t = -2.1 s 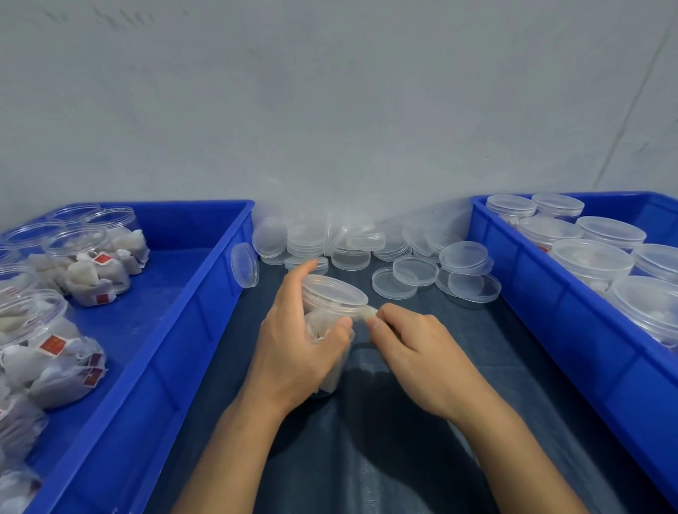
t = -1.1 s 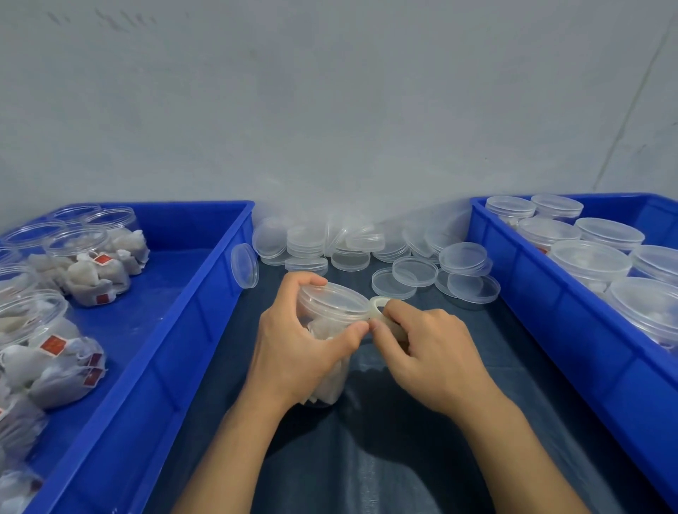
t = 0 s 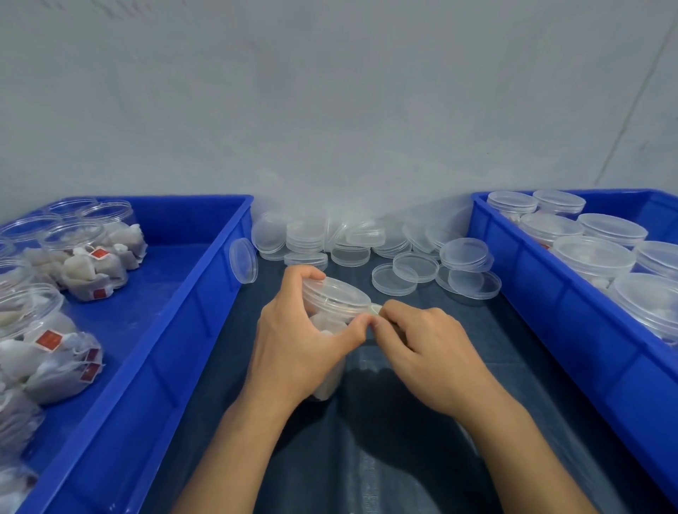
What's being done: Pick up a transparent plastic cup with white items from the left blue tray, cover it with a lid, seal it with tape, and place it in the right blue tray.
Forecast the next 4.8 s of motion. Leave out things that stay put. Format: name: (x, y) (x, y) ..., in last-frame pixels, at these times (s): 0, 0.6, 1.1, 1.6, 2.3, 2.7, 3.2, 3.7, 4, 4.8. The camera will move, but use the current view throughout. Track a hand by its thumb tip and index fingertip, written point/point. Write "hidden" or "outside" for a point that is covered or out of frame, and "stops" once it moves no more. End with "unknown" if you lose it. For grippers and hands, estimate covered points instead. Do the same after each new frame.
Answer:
lidded clear cup of tea bags: (331, 334) (322, 352) (299, 343) (345, 366) (360, 362) (362, 360) (365, 358) (368, 359) (367, 361) (372, 359)
roll of clear tape: (378, 312) (396, 331) (405, 303) (402, 339) hidden hidden hidden hidden hidden hidden
left hand: (373, 323)/(327, 279) (350, 323)/(326, 291) (272, 281)/(350, 302) (344, 304)/(357, 290) (344, 294)/(356, 302) (347, 292)/(355, 300) (332, 294)/(353, 301) (342, 298)/(357, 301) (349, 301)/(357, 298) (340, 308)/(358, 291)
right hand: (375, 315)/(395, 341) (373, 324)/(411, 346) (421, 299)/(446, 331) (374, 338)/(390, 358) (358, 312)/(361, 288) (383, 303)/(365, 292) (387, 306)/(367, 293) (383, 300)/(368, 298) (372, 306)/(366, 299) (390, 305)/(371, 295)

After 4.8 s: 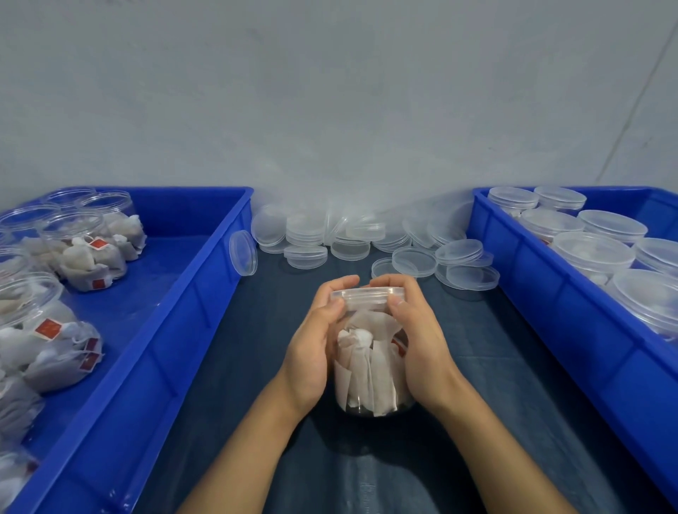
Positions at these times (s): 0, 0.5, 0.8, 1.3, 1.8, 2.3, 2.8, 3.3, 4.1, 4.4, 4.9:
lidded clear cup of tea bags: (371, 351) (371, 352) (368, 352) (368, 344) (413, 293) outside outside outside hidden hidden hidden
left hand: (339, 300)/(358, 284) (344, 303)/(358, 281) (343, 302)/(355, 278) (346, 299)/(352, 267) (389, 272)/(379, 262) (661, 259)/(629, 196) outside (663, 355)/(664, 291) (324, 406)/(356, 390) (196, 355)/(236, 322) outside/(8, 306)
right hand: (390, 297)/(371, 288) (382, 298)/(371, 286) (382, 296)/(370, 289) (383, 300)/(374, 286) (389, 276)/(413, 228) outside outside (667, 313)/(677, 279) (339, 381)/(342, 370) (209, 343)/(195, 321) (38, 345)/(7, 298)

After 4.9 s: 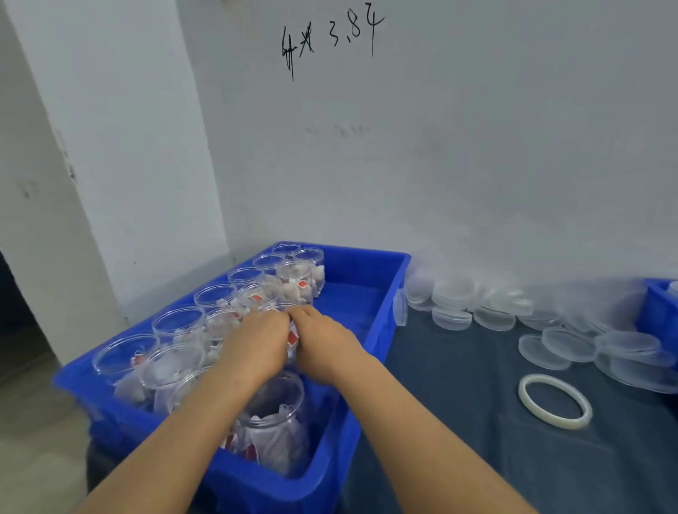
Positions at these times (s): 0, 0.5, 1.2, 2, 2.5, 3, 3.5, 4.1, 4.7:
clear cup of tea bags: (284, 334) (309, 338) (487, 346) (502, 360) (502, 361) (501, 363) (503, 362) (505, 360) (511, 370)
clear round plastic lid: (543, 353) (543, 353) (543, 353) (537, 346) (536, 325) (498, 313) (501, 327) (504, 333) (519, 335)
left hand: (277, 341)/(285, 320) (295, 316)/(296, 312) (481, 369)/(485, 335) (499, 376)/(495, 342) (502, 379)/(490, 337) (508, 380)/(474, 328) (508, 373)/(472, 324) (518, 375)/(468, 318) (512, 371)/(483, 332)
right hand: (300, 348)/(288, 316) (321, 322)/(311, 315) (484, 334)/(477, 326) (536, 358)/(525, 349) (549, 329)/(546, 334) (530, 302)/(524, 316) (534, 314)/(521, 301) (506, 331)/(494, 303) (523, 342)/(497, 305)

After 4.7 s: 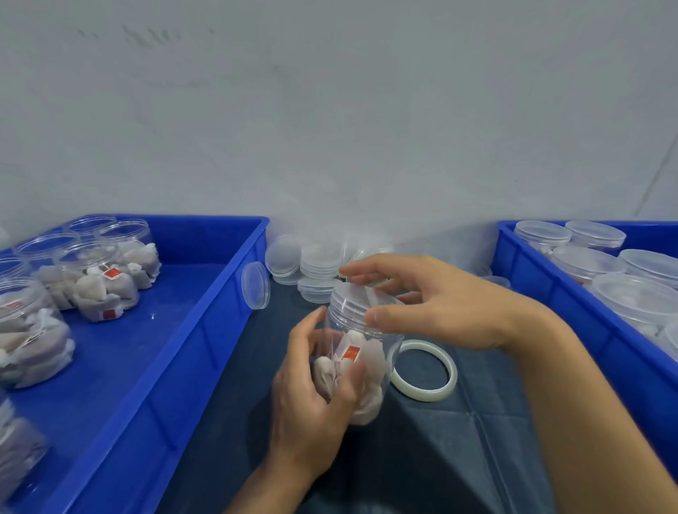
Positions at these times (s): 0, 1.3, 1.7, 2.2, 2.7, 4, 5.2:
roll of clear tape: (423, 370) (423, 370) (423, 370) (423, 370) (423, 370) (423, 370) (415, 339)
clear cup of tea bags: (356, 358) (371, 368) (376, 364) (365, 364) (367, 364) (336, 344) (337, 344)
clear round plastic lid: (368, 307) (387, 323) (395, 326) (369, 316) (371, 312) (335, 304) (335, 315)
left hand: (358, 359)/(329, 309) (374, 362)/(350, 322) (384, 375)/(351, 321) (355, 347)/(345, 323) (360, 352)/(344, 320) (359, 346)/(317, 316) (374, 352)/(365, 323)
right hand: (366, 319)/(338, 272) (386, 335)/(345, 277) (365, 307)/(363, 286) (365, 312)/(349, 271) (352, 321)/(346, 281) (353, 294)/(352, 271) (403, 369)/(404, 359)

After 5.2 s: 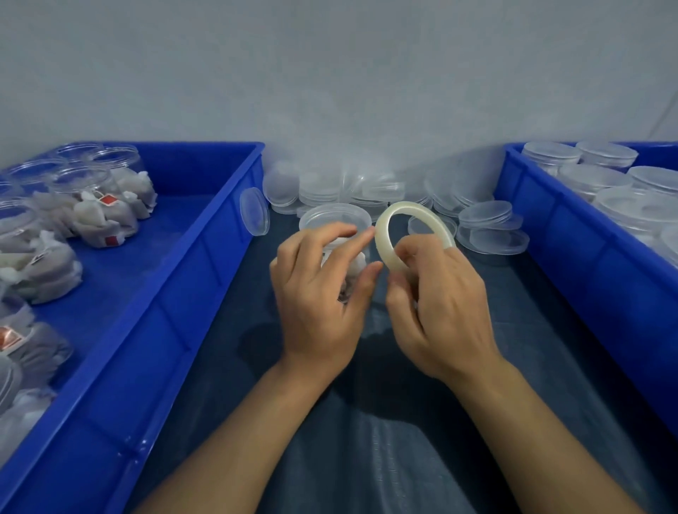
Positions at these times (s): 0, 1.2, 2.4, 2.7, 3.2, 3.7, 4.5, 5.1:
left hand: (373, 256)/(364, 231) (362, 262)/(360, 270) (366, 259)/(364, 262) (363, 259)/(360, 264) (367, 261)/(365, 263) (359, 257)/(357, 262) (332, 253)/(326, 266) (322, 252)/(320, 259)
right hand: (401, 270)/(402, 262) (395, 275)/(398, 268) (402, 274)/(403, 265) (400, 273)/(401, 265) (395, 274)/(396, 267) (395, 270)/(394, 249) (376, 247)/(379, 218) (373, 244)/(365, 216)

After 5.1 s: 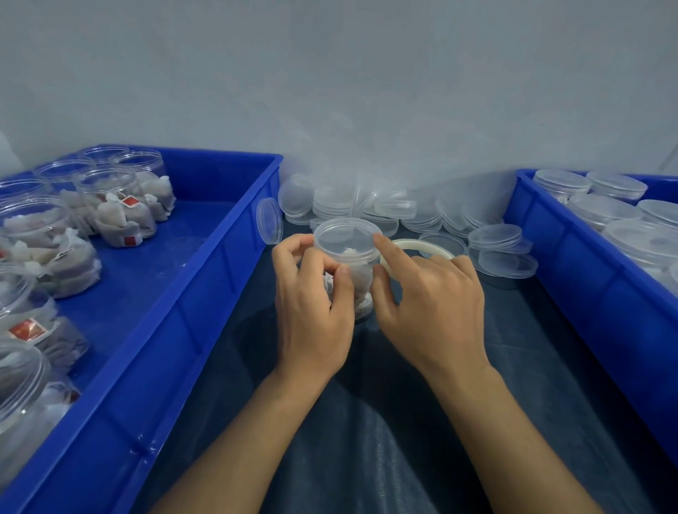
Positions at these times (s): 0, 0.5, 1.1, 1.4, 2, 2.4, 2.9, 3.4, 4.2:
roll of clear tape: (420, 258) (419, 261) (417, 263) (417, 258) (415, 259) (415, 259) (397, 261) (395, 264) (403, 257)
clear cup of tea bags: (350, 269) (350, 269) (349, 269) (346, 280) (340, 285) (345, 288) (349, 285) (341, 287) (349, 298)
left hand: (337, 266)/(334, 273) (343, 264)/(338, 271) (345, 264)/(323, 231) (349, 260)/(325, 241) (345, 252)/(318, 244) (353, 255)/(321, 244) (352, 251)/(340, 238) (359, 257)/(330, 249) (354, 255)/(343, 257)
right hand: (387, 261)/(381, 234) (381, 258)/(387, 235) (378, 259)/(384, 235) (392, 265)/(383, 239) (396, 263)/(395, 234) (395, 266)/(391, 231) (400, 271)/(394, 251) (395, 271)/(385, 238) (398, 261)/(398, 245)

